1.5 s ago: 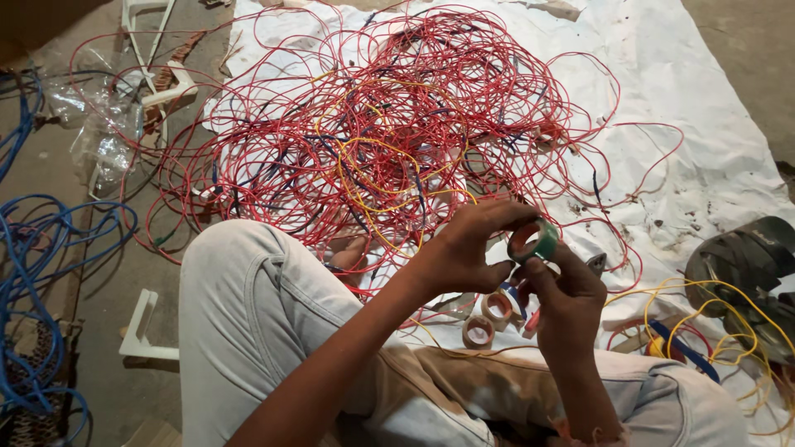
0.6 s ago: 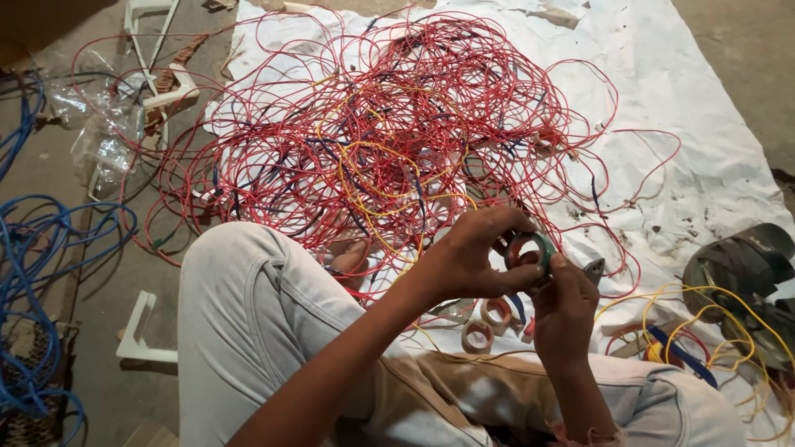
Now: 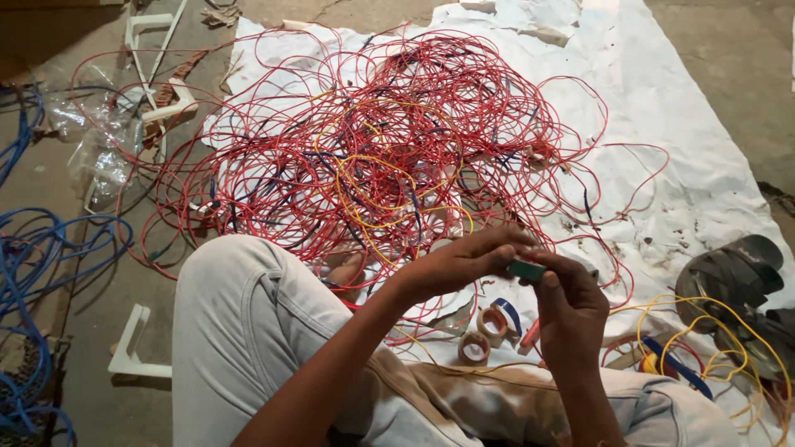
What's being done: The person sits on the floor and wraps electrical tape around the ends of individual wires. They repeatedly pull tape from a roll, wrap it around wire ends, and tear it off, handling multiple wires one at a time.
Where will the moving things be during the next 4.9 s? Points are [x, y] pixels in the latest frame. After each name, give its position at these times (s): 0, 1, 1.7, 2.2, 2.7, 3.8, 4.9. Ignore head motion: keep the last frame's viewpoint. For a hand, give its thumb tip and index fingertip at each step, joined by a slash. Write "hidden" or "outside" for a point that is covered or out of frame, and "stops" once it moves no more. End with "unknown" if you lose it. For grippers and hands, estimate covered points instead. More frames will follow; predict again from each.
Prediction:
green electrical tape roll: [527, 268] [495, 268] [476, 272] [475, 274] [475, 274] [481, 275] [473, 279]
left hand: [510, 255]/[527, 247] [509, 284]/[507, 258] [474, 249]/[482, 262] [467, 250]/[481, 264] [470, 250]/[478, 267] stops
right hand: [547, 273]/[537, 258] [523, 271]/[522, 272] [496, 279]/[498, 273] [490, 278]/[491, 278] [481, 282]/[489, 281] [480, 286]/[495, 274] [473, 283]/[487, 278]

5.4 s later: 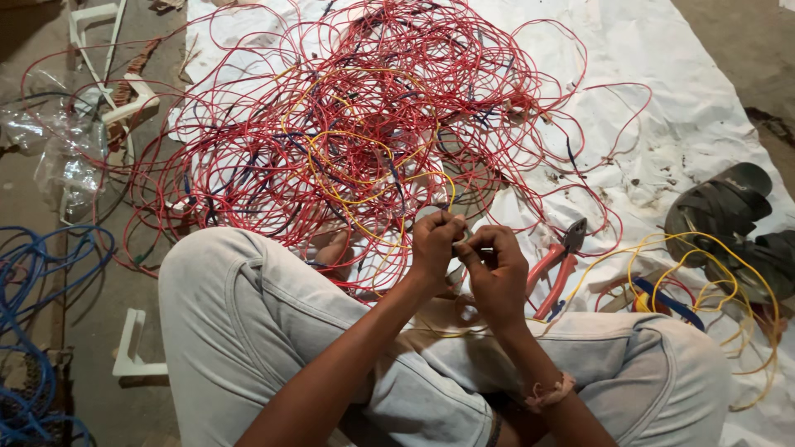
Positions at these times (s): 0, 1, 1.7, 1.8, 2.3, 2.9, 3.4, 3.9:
right hand: [460, 246]/[470, 242] [469, 246]/[479, 243] [471, 244]/[481, 241] [471, 245]/[479, 242] [465, 249]/[476, 247] [470, 238]/[477, 239] [470, 237]/[472, 231] [475, 233]/[479, 229]

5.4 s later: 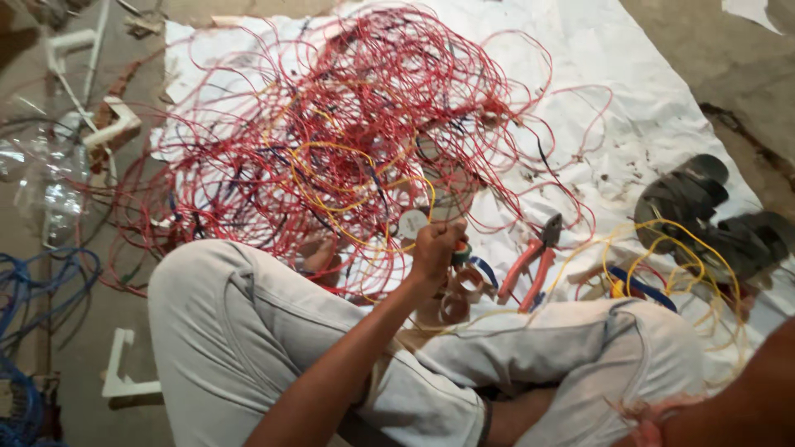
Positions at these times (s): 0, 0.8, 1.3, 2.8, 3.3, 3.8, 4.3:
green electrical tape roll: [460, 253] [442, 235] [444, 239] [437, 237] [427, 233] [418, 220] [437, 233]
left hand: [460, 223]/[463, 243] [427, 204]/[453, 220] [436, 203]/[458, 227] [427, 200]/[451, 225] [417, 206]/[428, 219] [400, 194]/[414, 203] [426, 192]/[448, 211]
right hand: [610, 200]/[614, 181] [456, 241]/[458, 227] [458, 242]/[463, 239] [448, 239]/[453, 236] [436, 245]/[443, 246] [412, 266]/[419, 263] [455, 239]/[464, 231]

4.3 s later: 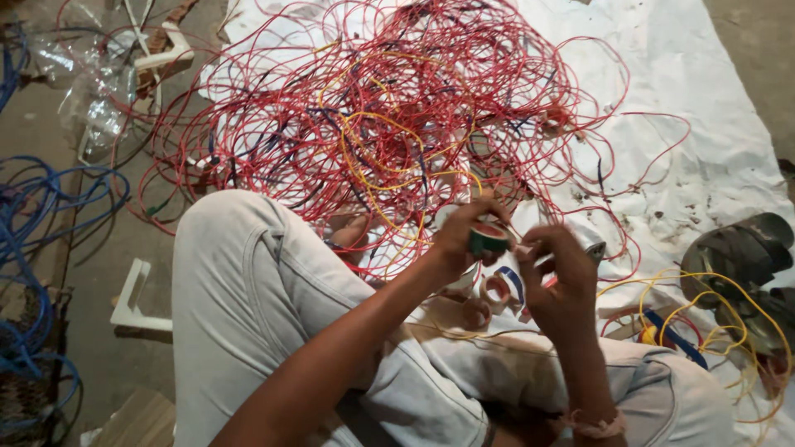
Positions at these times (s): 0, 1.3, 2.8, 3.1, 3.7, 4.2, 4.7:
green electrical tape roll: [488, 240] [561, 265] [613, 232] [587, 235] [598, 256] [672, 249] [586, 253]
long yellow wire: [497, 334] [525, 298] [492, 171] [495, 178] [497, 175] [518, 124] [468, 184]
left hand: [486, 195]/[504, 218] [532, 290]/[519, 293] [405, 138]/[421, 117] [532, 236]/[568, 218] [389, 127]/[396, 132] [333, 102]/[320, 82] [551, 251]/[581, 205]
right hand: [517, 252]/[527, 246] [555, 282]/[559, 266] [592, 253]/[604, 240] [575, 258]/[588, 240] [583, 269]/[599, 250] [648, 259]/[656, 253] [580, 269]/[592, 252]

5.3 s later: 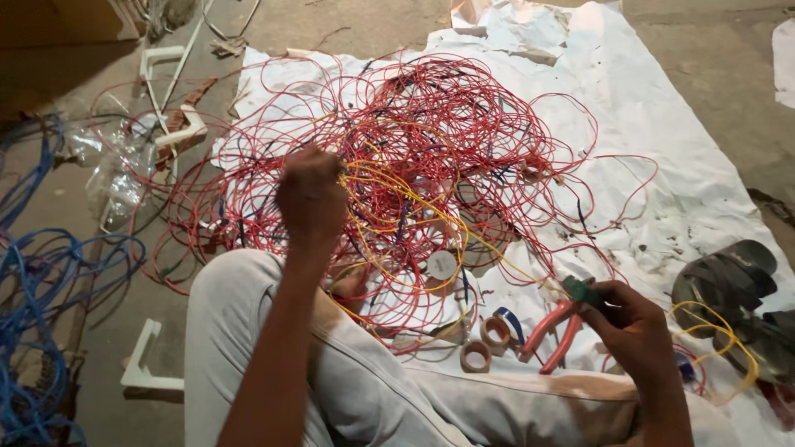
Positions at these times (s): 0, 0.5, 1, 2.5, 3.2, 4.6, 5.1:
green electrical tape roll: [580, 292] [543, 282] [534, 282] [637, 271] [559, 274] [535, 273] [528, 278]
long yellow wire: [435, 211] [468, 245] [477, 254] [515, 252] [526, 286] [507, 245] [521, 275]
left hand: [326, 172]/[334, 177] [431, 241]/[457, 209] [454, 244]/[460, 240] [486, 277]/[492, 275] [519, 283]/[509, 278] [493, 248]/[491, 246] [514, 279]/[513, 265]
right hand: [584, 307]/[587, 296] [539, 301]/[548, 290] [542, 307]/[544, 291] [621, 292]/[640, 283] [534, 299]/[558, 279] [536, 298]/[529, 280] [518, 289]/[514, 283]

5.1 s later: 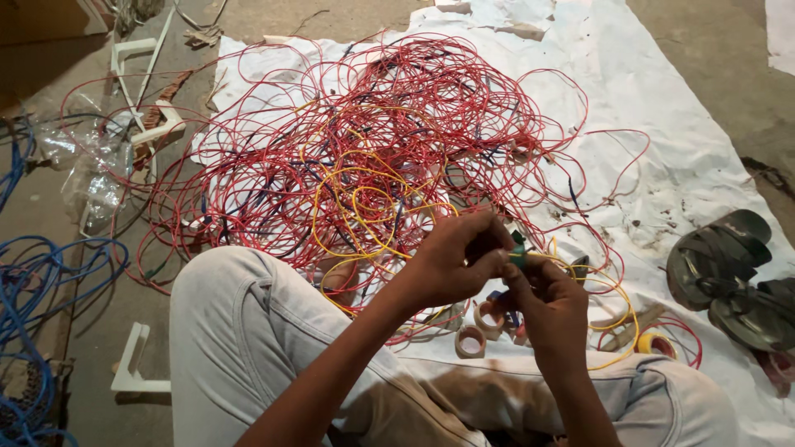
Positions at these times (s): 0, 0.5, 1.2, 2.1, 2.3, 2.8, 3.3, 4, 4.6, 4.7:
green electrical tape roll: [519, 256] [500, 259] [492, 270] [536, 268] [506, 260] [503, 264] [501, 268] [523, 281] [503, 280] [518, 267]
long yellow wire: [512, 253] [502, 238] [498, 249] [494, 253] [507, 264] [508, 251] [501, 250] [507, 256] [485, 249] [492, 252]
left hand: [504, 259]/[503, 244] [491, 240]/[484, 237] [487, 260]/[480, 239] [493, 253]/[482, 252] [498, 261]/[503, 253] [492, 243]/[485, 235] [493, 250]/[484, 251] [495, 257]/[494, 246] [494, 260]/[464, 248] [491, 259]/[475, 251]
right hand: [510, 268]/[506, 262] [504, 273]/[499, 278] [472, 291]/[495, 278] [572, 285]/[551, 267] [470, 303]/[493, 267] [535, 269]/[534, 266] [501, 277]/[506, 274] [505, 281]/[513, 279] [503, 299]/[499, 277] [522, 306]/[519, 268]

